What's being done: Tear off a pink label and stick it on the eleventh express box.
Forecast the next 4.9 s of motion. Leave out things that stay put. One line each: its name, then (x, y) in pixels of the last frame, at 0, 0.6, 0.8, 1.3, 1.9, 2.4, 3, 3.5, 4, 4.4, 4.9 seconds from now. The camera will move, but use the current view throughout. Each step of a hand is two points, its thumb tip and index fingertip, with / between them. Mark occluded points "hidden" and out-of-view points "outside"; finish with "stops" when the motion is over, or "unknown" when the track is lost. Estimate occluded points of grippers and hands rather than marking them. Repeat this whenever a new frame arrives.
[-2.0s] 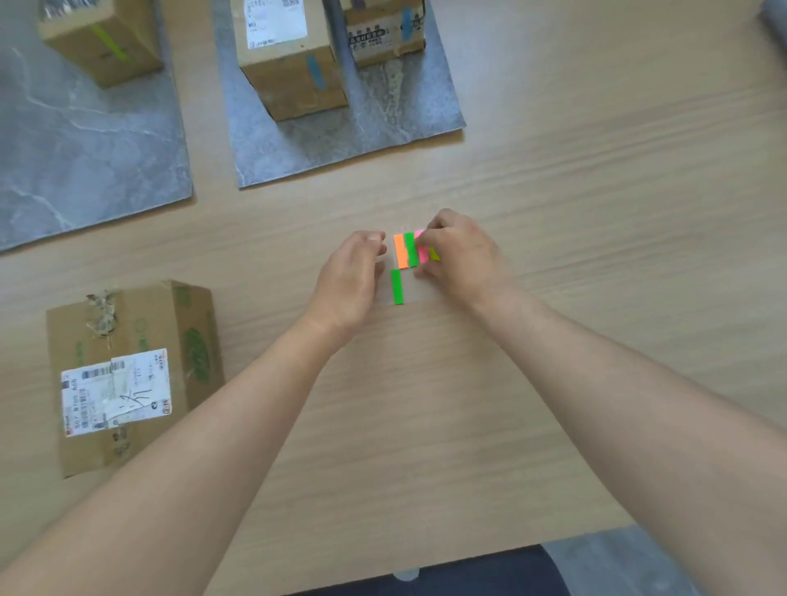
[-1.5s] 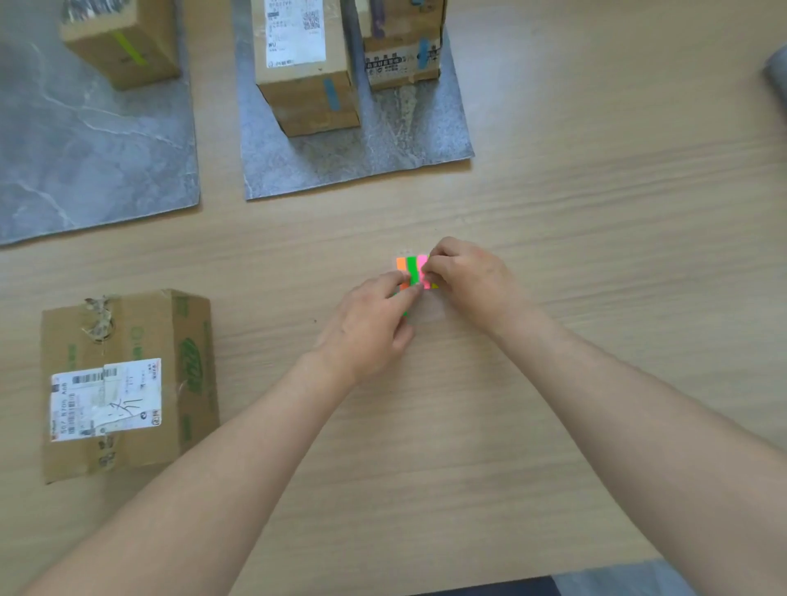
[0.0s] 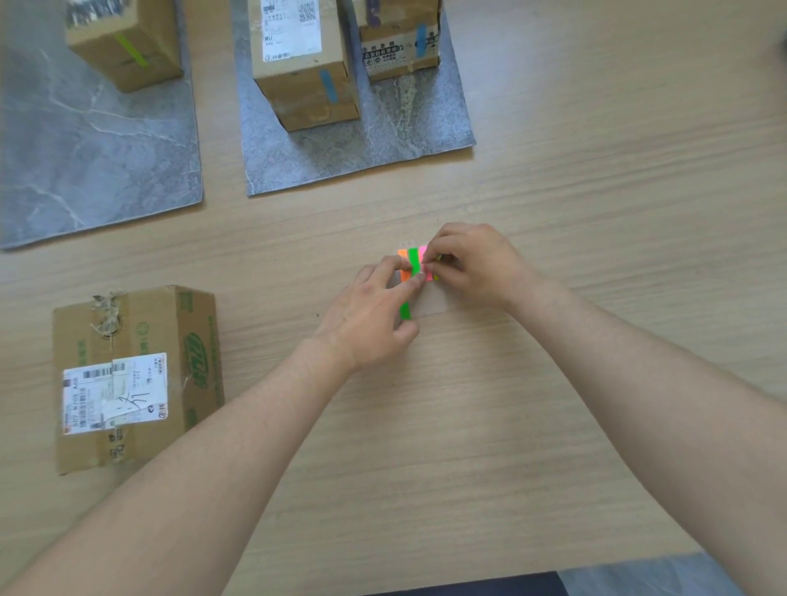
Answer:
pink sticky label: (425, 259) (425, 262) (425, 263) (424, 260) (456, 208) (343, 252) (151, 367) (95, 491) (160, 479) (160, 480) (174, 452)
left hand: (409, 322)/(419, 273) (407, 320)/(415, 273) (406, 322)/(416, 276) (407, 323)/(420, 280) (409, 325)/(419, 280) (340, 263)/(338, 264) (138, 370)/(137, 377) (92, 499)/(86, 504) (155, 475)/(161, 482) (157, 471)/(162, 477) (95, 485)/(106, 486)
right hand: (428, 267)/(427, 267) (426, 272)/(429, 265) (427, 275)/(425, 262) (430, 274)/(426, 264) (473, 209)/(472, 210) (361, 275)/(361, 264) (231, 380)/(205, 331) (195, 486)/(149, 434) (163, 482)/(148, 433) (152, 457)/(152, 429) (187, 445)/(170, 429)

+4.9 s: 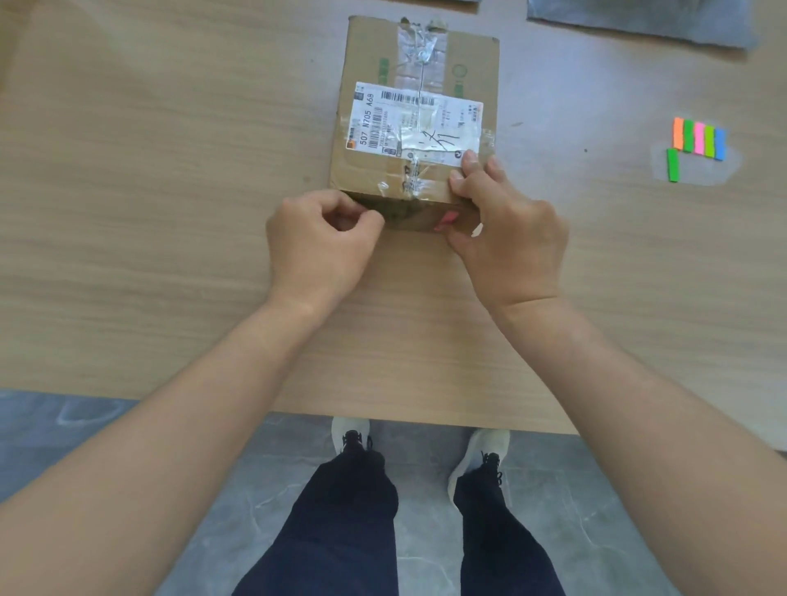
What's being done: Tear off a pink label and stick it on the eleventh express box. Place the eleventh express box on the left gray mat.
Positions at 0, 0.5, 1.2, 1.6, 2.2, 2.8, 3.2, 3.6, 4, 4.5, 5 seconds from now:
pink sticky label: (448, 219) (457, 216) (446, 187) outside outside outside outside outside outside outside outside
square cardboard box with green print: (416, 123) (415, 123) (406, 89) outside outside outside outside outside outside outside outside
left hand: (369, 215)/(369, 226) (318, 138)/(341, 161) (294, 62)/(350, 109) outside unknown
right hand: (454, 220)/(458, 187) (425, 206)/(460, 172) (511, 108)/(466, 129) outside unknown

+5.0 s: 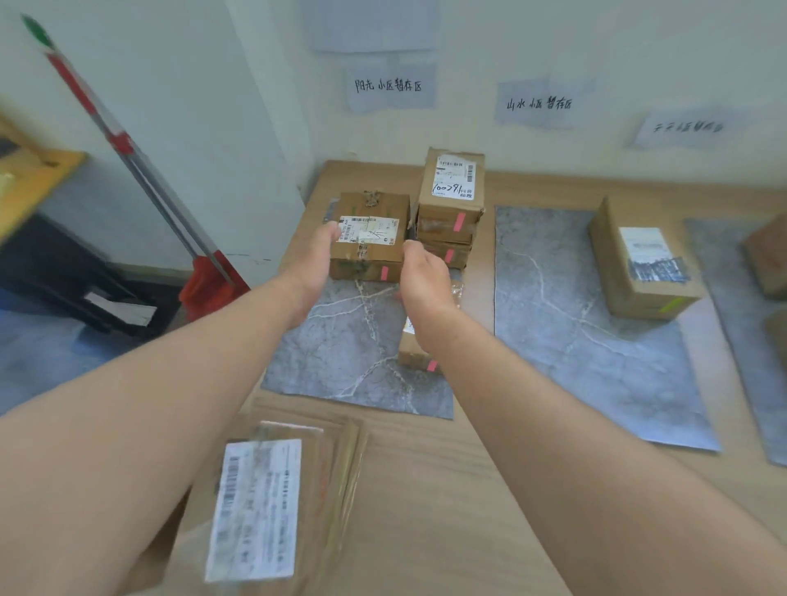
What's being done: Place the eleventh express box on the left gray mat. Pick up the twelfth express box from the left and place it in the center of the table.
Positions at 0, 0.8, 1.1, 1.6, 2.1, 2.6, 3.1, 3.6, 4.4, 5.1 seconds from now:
small taped cardboard box: (252, 510) (252, 510) (252, 510) (252, 510) (252, 510) (250, 513) (272, 505) outside outside outside

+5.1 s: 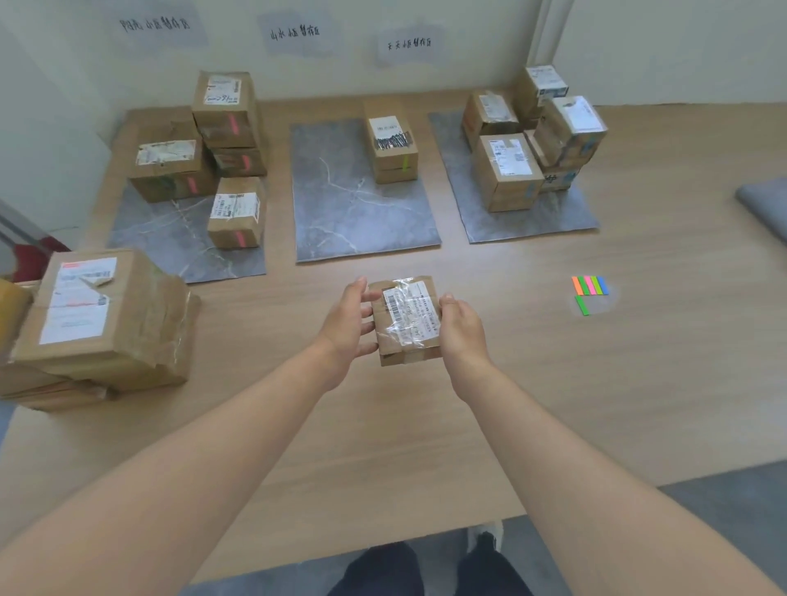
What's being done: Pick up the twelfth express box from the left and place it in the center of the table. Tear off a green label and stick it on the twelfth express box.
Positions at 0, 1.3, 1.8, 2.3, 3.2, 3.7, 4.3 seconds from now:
small taped cardboard box: (407, 320) (411, 343) stops
left hand: (364, 279)/(388, 296) (422, 277)/(429, 281) (522, 272)/(520, 278) (593, 263)/(589, 273) (597, 305)/(592, 290) (599, 304)/(591, 294) (593, 308)/(599, 289)
right hand: (449, 297)/(432, 312) (488, 310)/(472, 309) (569, 295)/(552, 290) (639, 282)/(622, 294) (598, 295)/(596, 290) (604, 287)/(603, 291) (603, 279)/(603, 279)

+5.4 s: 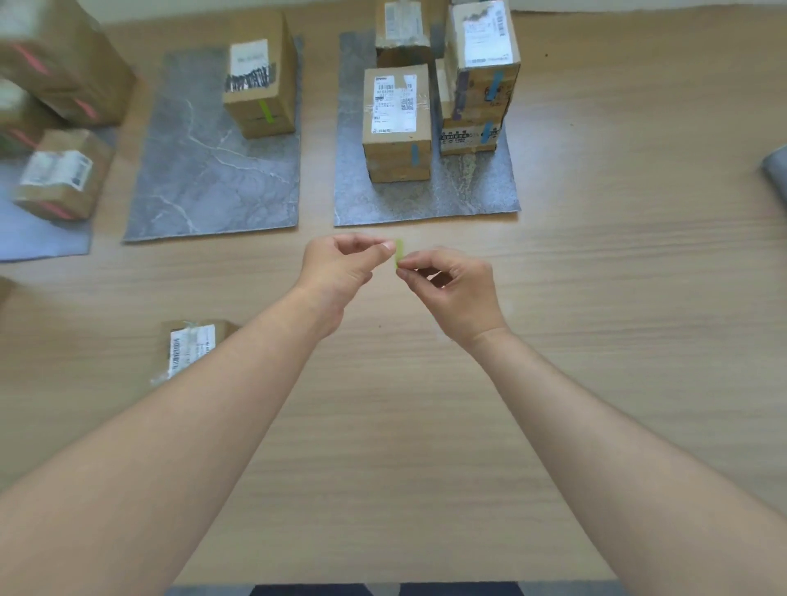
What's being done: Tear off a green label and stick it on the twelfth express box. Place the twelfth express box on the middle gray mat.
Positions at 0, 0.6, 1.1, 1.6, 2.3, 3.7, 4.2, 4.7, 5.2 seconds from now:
small taped cardboard box: (193, 348) (193, 348) (193, 348) (193, 348) (193, 348) (130, 339) (81, 272) (141, 202) (217, 172)
lime green sticky label: (400, 253) (216, 361) (175, 421) (203, 414) hidden (134, 397) (92, 338) hidden hidden
left hand: (398, 246)/(392, 246) (199, 358)/(202, 358) (158, 423)/(156, 420) (193, 416)/(189, 419) (197, 405)/(194, 422) (5, 367)/(54, 369) outside (52, 216)/(87, 222) (169, 182)/(186, 179)
right hand: (405, 273)/(404, 268) (244, 391)/(239, 345) (225, 425)/(196, 377) (225, 413)/(205, 385) (229, 404)/(208, 389) (128, 359)/(114, 363) (85, 278)/(82, 286) (140, 191)/(130, 208) (235, 164)/(212, 170)

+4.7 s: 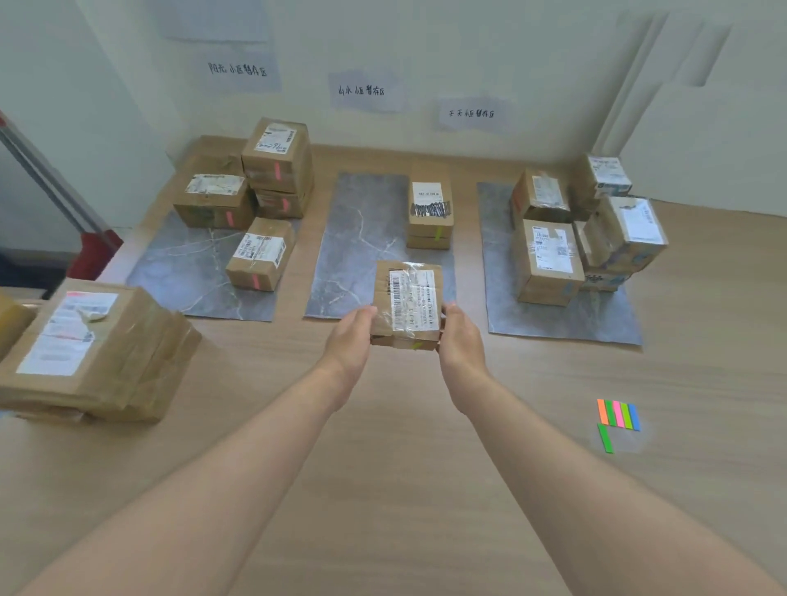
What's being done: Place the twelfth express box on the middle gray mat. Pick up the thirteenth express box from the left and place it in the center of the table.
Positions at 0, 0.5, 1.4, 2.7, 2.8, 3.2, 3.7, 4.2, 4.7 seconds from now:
small taped cardboard box: (407, 304) (420, 279) (429, 276) stops
long cardboard box with red-marked white label: (76, 347) (76, 347) (76, 347) (76, 347) (76, 347) (76, 347) (76, 347) (76, 347) (93, 339)
left hand: (373, 310)/(389, 318) (397, 284)/(410, 284) (399, 266)/(407, 269) unknown
right hand: (451, 305)/(418, 311) (455, 281)/(432, 281) (468, 265)/(452, 263) outside outside outside outside (32, 337)/(45, 324) (51, 355)/(38, 366)

